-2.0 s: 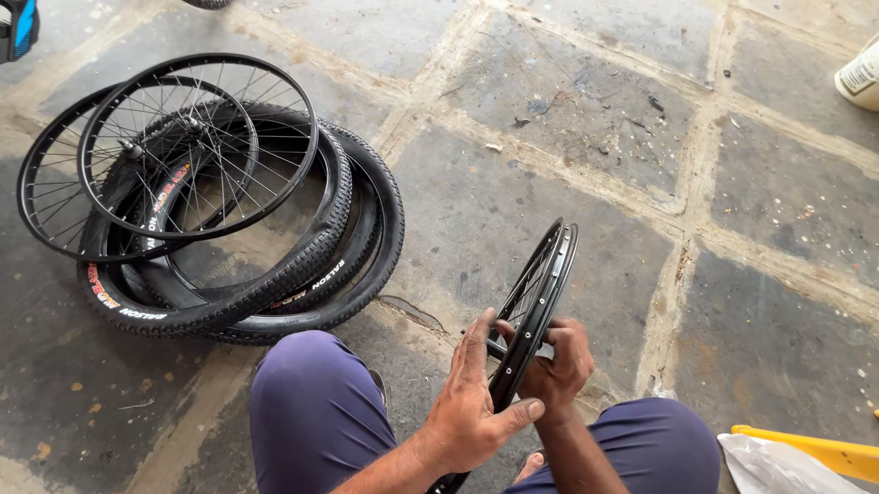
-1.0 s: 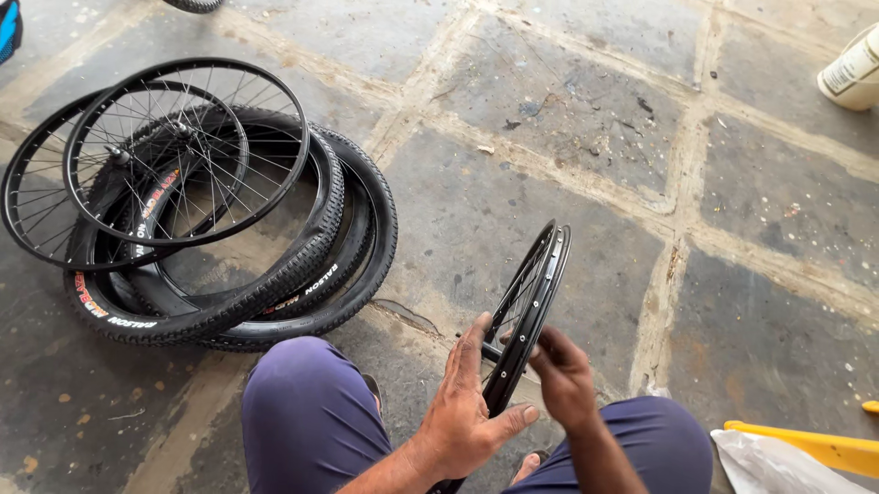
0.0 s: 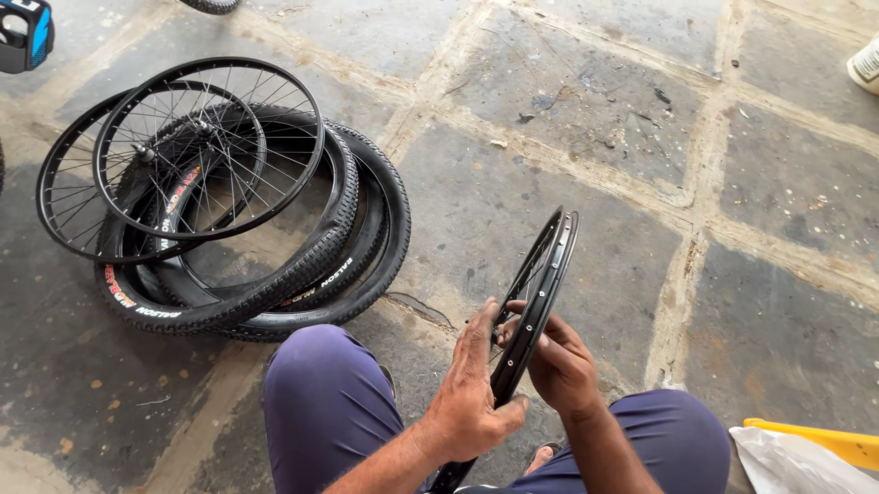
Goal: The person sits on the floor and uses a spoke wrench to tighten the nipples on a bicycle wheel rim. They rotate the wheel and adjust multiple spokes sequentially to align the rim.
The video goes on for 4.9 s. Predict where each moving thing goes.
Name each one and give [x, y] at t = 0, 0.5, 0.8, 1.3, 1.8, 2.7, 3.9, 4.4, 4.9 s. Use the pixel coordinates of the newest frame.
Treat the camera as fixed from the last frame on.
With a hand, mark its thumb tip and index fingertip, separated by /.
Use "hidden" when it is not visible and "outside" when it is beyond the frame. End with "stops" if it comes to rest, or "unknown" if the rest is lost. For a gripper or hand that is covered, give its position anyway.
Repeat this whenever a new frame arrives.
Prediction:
black spoked bicycle wheel rim: [514, 338] [519, 346] [528, 345] [521, 348] [519, 354] [524, 359] [523, 359] [517, 340] [515, 340]
small silver spoke wrench: [555, 329] [554, 346] [541, 327] hidden hidden [563, 377] [562, 382] [547, 330] [548, 338]
left hand: [519, 402]/[483, 303] [514, 365]/[515, 317] [529, 326]/[555, 322] [521, 343]/[538, 343] [527, 329]/[552, 351] [523, 343]/[543, 351] [497, 338]/[544, 349] [501, 412]/[508, 326] [503, 414]/[481, 315]
right hand: [539, 338]/[513, 309] [520, 323]/[545, 321] [550, 353]/[553, 319] [520, 333]/[558, 350] [541, 363]/[530, 315] [522, 349]/[555, 367] [527, 360]/[557, 370] [550, 337]/[549, 317] [530, 339]/[515, 321]

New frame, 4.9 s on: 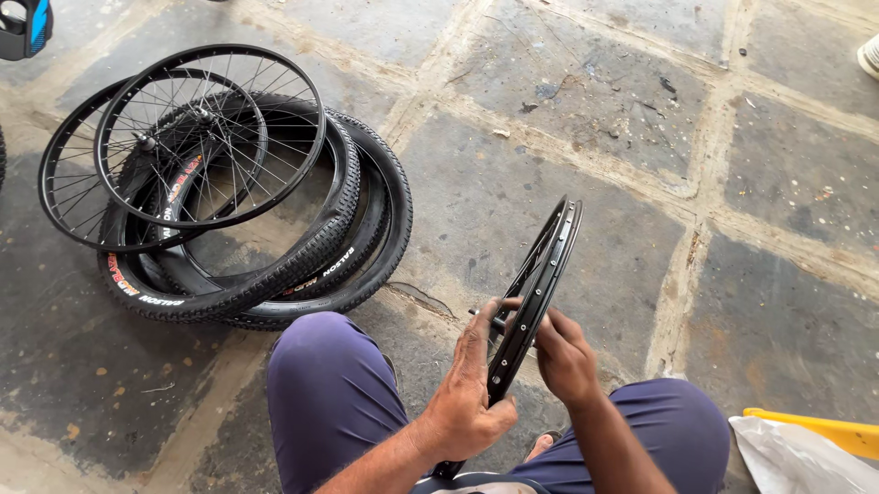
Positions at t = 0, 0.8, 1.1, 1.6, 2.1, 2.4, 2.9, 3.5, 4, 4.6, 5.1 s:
small silver spoke wrench: [549, 327] [550, 340] [549, 341] [548, 343] [547, 345] [550, 347] [547, 353] hidden hidden hidden [548, 342]
left hand: [504, 402]/[482, 304] [528, 410]/[486, 311] [526, 405]/[480, 311] [515, 411]/[473, 311] [520, 409]/[481, 312] [522, 414]/[486, 316] [519, 413]/[476, 311] [521, 410]/[477, 310] stops
right hand: [531, 328]/[516, 311] [549, 344]/[542, 318] [515, 335]/[529, 308] [490, 317]/[495, 298] [508, 315]/[531, 332] [548, 355]/[539, 335] [504, 335]/[537, 325] [515, 358]/[500, 325] [520, 346]/[525, 323] [540, 332]/[522, 305] [506, 333]/[536, 326]

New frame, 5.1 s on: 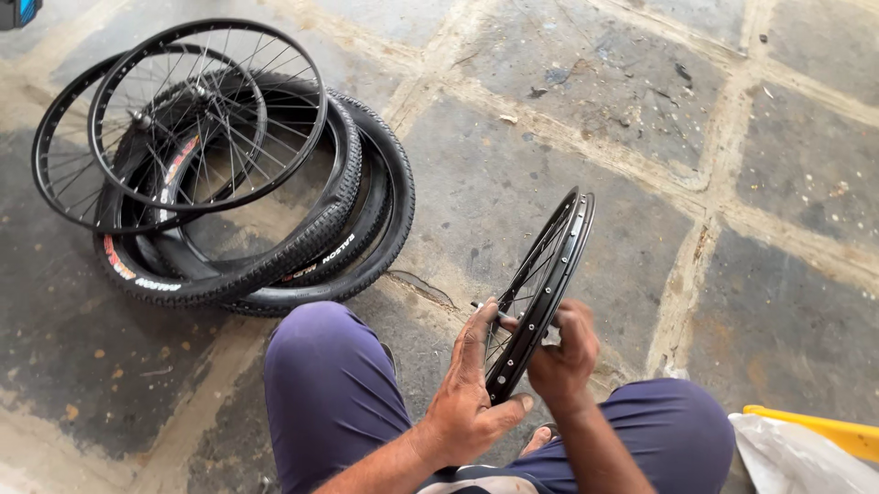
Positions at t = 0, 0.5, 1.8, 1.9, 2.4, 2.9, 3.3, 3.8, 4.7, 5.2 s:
black spoked bicycle wheel rim: [522, 322] [520, 320] [517, 342] [521, 348] [521, 352] [531, 353] [525, 338] [529, 337] [533, 339] [536, 333]
small silver spoke wrench: [551, 336] hidden [608, 339] [594, 345] [574, 359] [554, 372] [548, 349] [551, 351] stops
left hand: [524, 404]/[483, 305] [520, 399]/[478, 304] [528, 359]/[535, 299] [535, 367]/[551, 309] [498, 415]/[510, 328] [524, 426]/[505, 331] [535, 406]/[516, 321] [538, 401]/[519, 318] stops
right hand: [507, 325]/[539, 320] [511, 337]/[513, 306] [616, 361]/[618, 344] [600, 365]/[601, 348] [547, 341]/[531, 323] [527, 339]/[545, 353] [545, 359]/[536, 324] [517, 343]/[515, 318] [552, 361]/[547, 330] [525, 348]/[539, 322]

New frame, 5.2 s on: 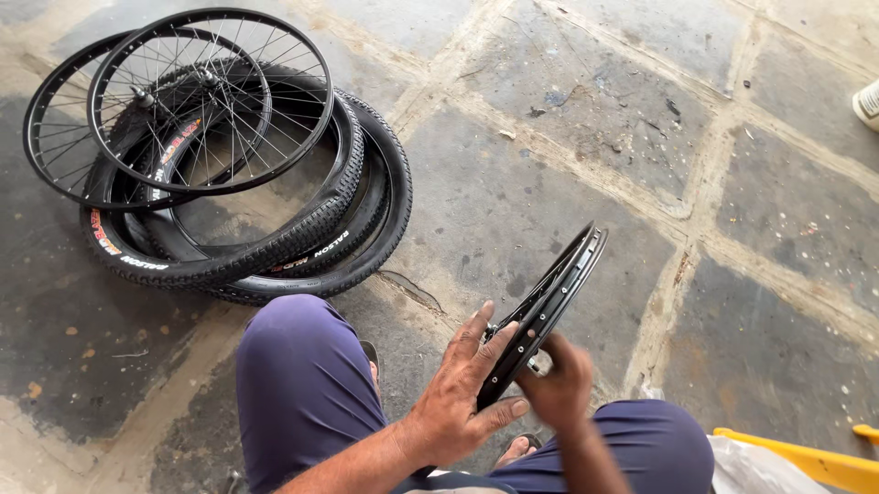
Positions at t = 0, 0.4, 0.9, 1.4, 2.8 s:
left hand: [525, 408]/[512, 323] [530, 408]/[519, 325] [532, 411]/[519, 328] [568, 384]/[541, 287] [500, 341]/[528, 345]
right hand: [509, 356]/[525, 331] [506, 338]/[508, 318] [526, 352]/[549, 352] [553, 345]/[543, 329] [521, 345]/[543, 345]

